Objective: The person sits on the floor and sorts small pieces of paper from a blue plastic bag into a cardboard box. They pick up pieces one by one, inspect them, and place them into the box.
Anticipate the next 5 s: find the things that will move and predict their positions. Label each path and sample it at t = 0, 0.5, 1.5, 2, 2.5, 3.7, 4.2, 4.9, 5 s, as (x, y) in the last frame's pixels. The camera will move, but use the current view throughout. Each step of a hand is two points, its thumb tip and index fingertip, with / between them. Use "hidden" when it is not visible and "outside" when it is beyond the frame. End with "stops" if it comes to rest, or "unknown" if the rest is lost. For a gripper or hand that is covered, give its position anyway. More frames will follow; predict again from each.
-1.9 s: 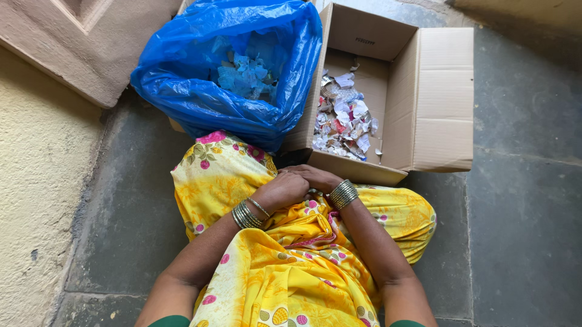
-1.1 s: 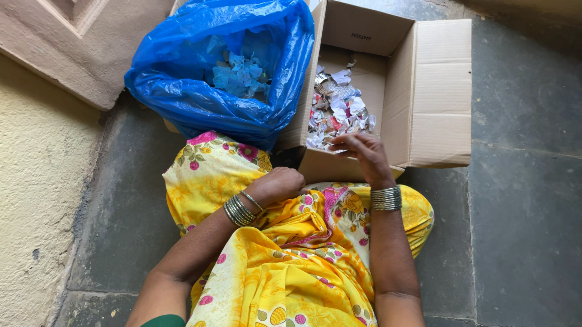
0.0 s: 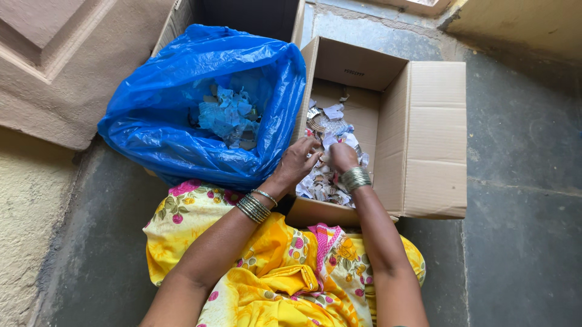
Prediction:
translucent whitish scrap: hidden (335, 159) (286, 96) (277, 95) hidden hidden hidden hidden hidden
red dotted scrap: (333, 176) (333, 176) (347, 170) (346, 165) (335, 159) (255, 86) stops
small white paper scrap: hidden hidden hidden hidden hidden (331, 147) (349, 140) (328, 158) (326, 161)
left hand: (321, 153)/(320, 144) (329, 161)/(325, 148) (278, 118)/(273, 108) (328, 173)/(333, 161) (328, 164)/(328, 161) (340, 187)/(329, 177) (334, 173)/(330, 172) (320, 156)/(319, 144) (321, 160)/(320, 156)
right hand: (327, 159)/(330, 153) (349, 160)/(346, 151) (345, 162)/(344, 152) (342, 161)/(343, 151) (343, 159)/(342, 149) (338, 158)/(337, 142) (351, 150)/(352, 135) (338, 161)/(333, 151) (336, 166)/(331, 156)

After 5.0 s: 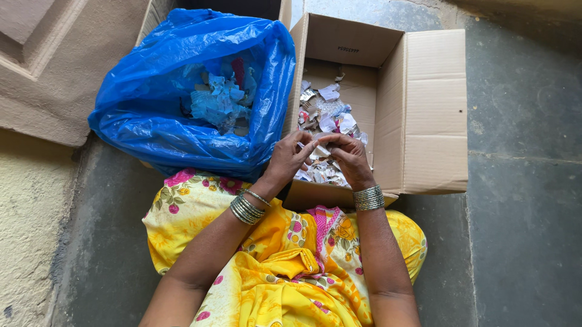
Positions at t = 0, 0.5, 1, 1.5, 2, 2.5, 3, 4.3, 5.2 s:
small white paper scrap: (319, 145) (292, 111) hidden hidden hidden hidden hidden hidden hidden
left hand: (314, 144)/(313, 140) (281, 118)/(283, 119) (294, 132)/(295, 125) (320, 162)/(325, 144) (324, 160)/(329, 154) (321, 149)/(321, 145) (312, 141)/(314, 134) (315, 149)/(312, 148) (257, 102)/(237, 75)
right hand: (330, 149)/(324, 139) (329, 149)/(323, 141) (328, 145)/(324, 136) (339, 135)/(327, 129) (338, 136)/(322, 128) (336, 137)/(318, 135) (330, 142)/(324, 138) (348, 130)/(341, 125) (329, 140)/(345, 115)

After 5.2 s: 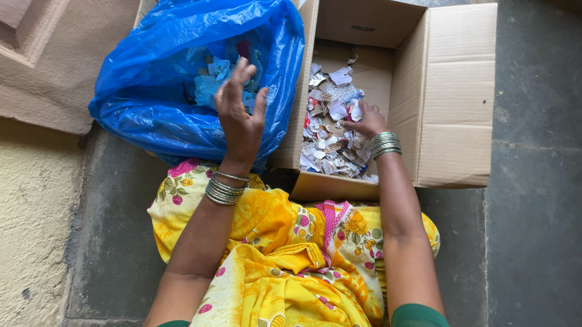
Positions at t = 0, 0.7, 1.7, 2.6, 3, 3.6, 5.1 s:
green printed scrap: hidden (340, 138) (333, 139) (231, 110) (187, 97) stops
magenta scrap: hidden hidden hidden (314, 127) (317, 122) (270, 84) hidden
left hand: (265, 91)/(243, 62) (330, 138)/(330, 120) (319, 128)/(318, 122) (240, 87)/(232, 65) (307, 124)/(308, 113) (270, 95)/(263, 80) (257, 90)/(244, 68)
right hand: (342, 129)/(359, 102) (346, 139)/(338, 134) (356, 131)/(353, 116) (332, 151)/(317, 141) (331, 146)/(322, 131) (340, 139)/(333, 127) (337, 133)/(320, 123)

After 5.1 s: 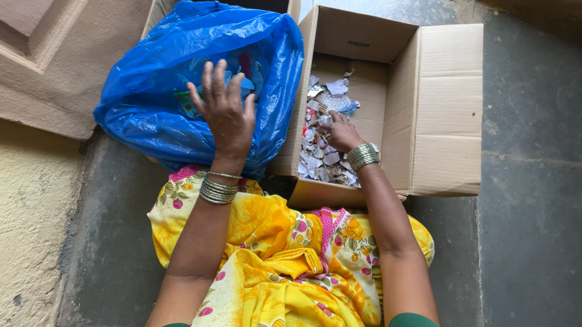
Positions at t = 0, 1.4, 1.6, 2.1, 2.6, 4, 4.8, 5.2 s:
rounded grey paper scrap: hidden (341, 134) (332, 138) (253, 90) hidden hidden hidden hidden
left hand: (256, 97)/(243, 76) (321, 140)/(317, 133) (326, 147)/(320, 134) (244, 87)/(241, 90) (254, 93)/(247, 82) (309, 139)/(303, 122) (263, 101)/(253, 87) (271, 109)/(263, 95)
right hand: (332, 140)/(316, 130) (335, 139)/(340, 119) (328, 143)/(333, 122) (349, 146)/(350, 139) (356, 165)/(354, 143) (334, 144)/(328, 133) (329, 124)/(337, 89) (320, 130)/(323, 87)

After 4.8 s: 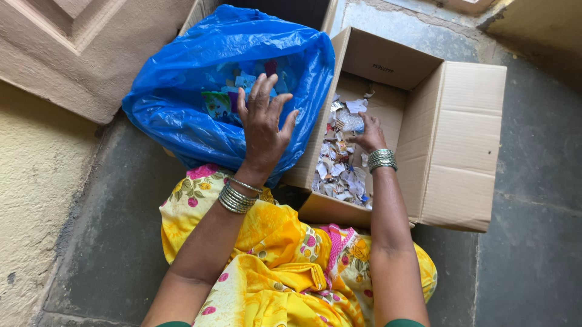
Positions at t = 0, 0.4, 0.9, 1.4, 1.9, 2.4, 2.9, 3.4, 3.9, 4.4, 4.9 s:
handful of mixed paper scraps: hidden (344, 124) (337, 130) (369, 164) (348, 166) (344, 166) (345, 164) (346, 163) (344, 166) stops
grey and gold strip: hidden hidden hidden hidden (348, 157) (335, 136) (287, 83) hidden hidden hidden hidden
left hand: (297, 114)/(291, 99) (304, 122)/(300, 108) (310, 127)/(305, 113) (338, 153)/(336, 142) (339, 155)/(338, 148) (326, 137)/(324, 134) (264, 88)/(258, 89) (296, 108)/(288, 91) (329, 137)/(335, 134) (310, 126)/(313, 113) (333, 149)/(340, 143)
right hand: (346, 142)/(359, 110) (337, 147)/(345, 106) (322, 139)/(326, 129) (364, 171)/(362, 157) (338, 184)/(342, 168) (340, 184)/(340, 168) (342, 182)/(340, 165) (340, 179)/(339, 163) (339, 176)/(337, 163) stops

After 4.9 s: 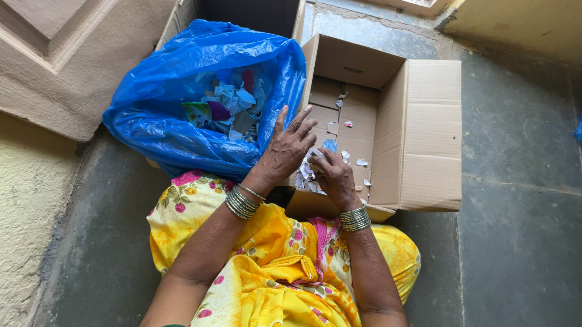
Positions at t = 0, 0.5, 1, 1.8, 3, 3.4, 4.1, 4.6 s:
handful of mixed paper scraps: (316, 160) (320, 159) (327, 158) stops
left hand: (307, 144)/(312, 138) (310, 150)/(317, 140) (312, 151)/(313, 148) (306, 145)/(299, 139) (312, 149)/(311, 148) (317, 157)/(317, 149) (275, 116)/(272, 116) (323, 160)/(320, 150)
right hand: (313, 169)/(309, 157) (309, 170)/(310, 155) (318, 167)/(322, 152) stops

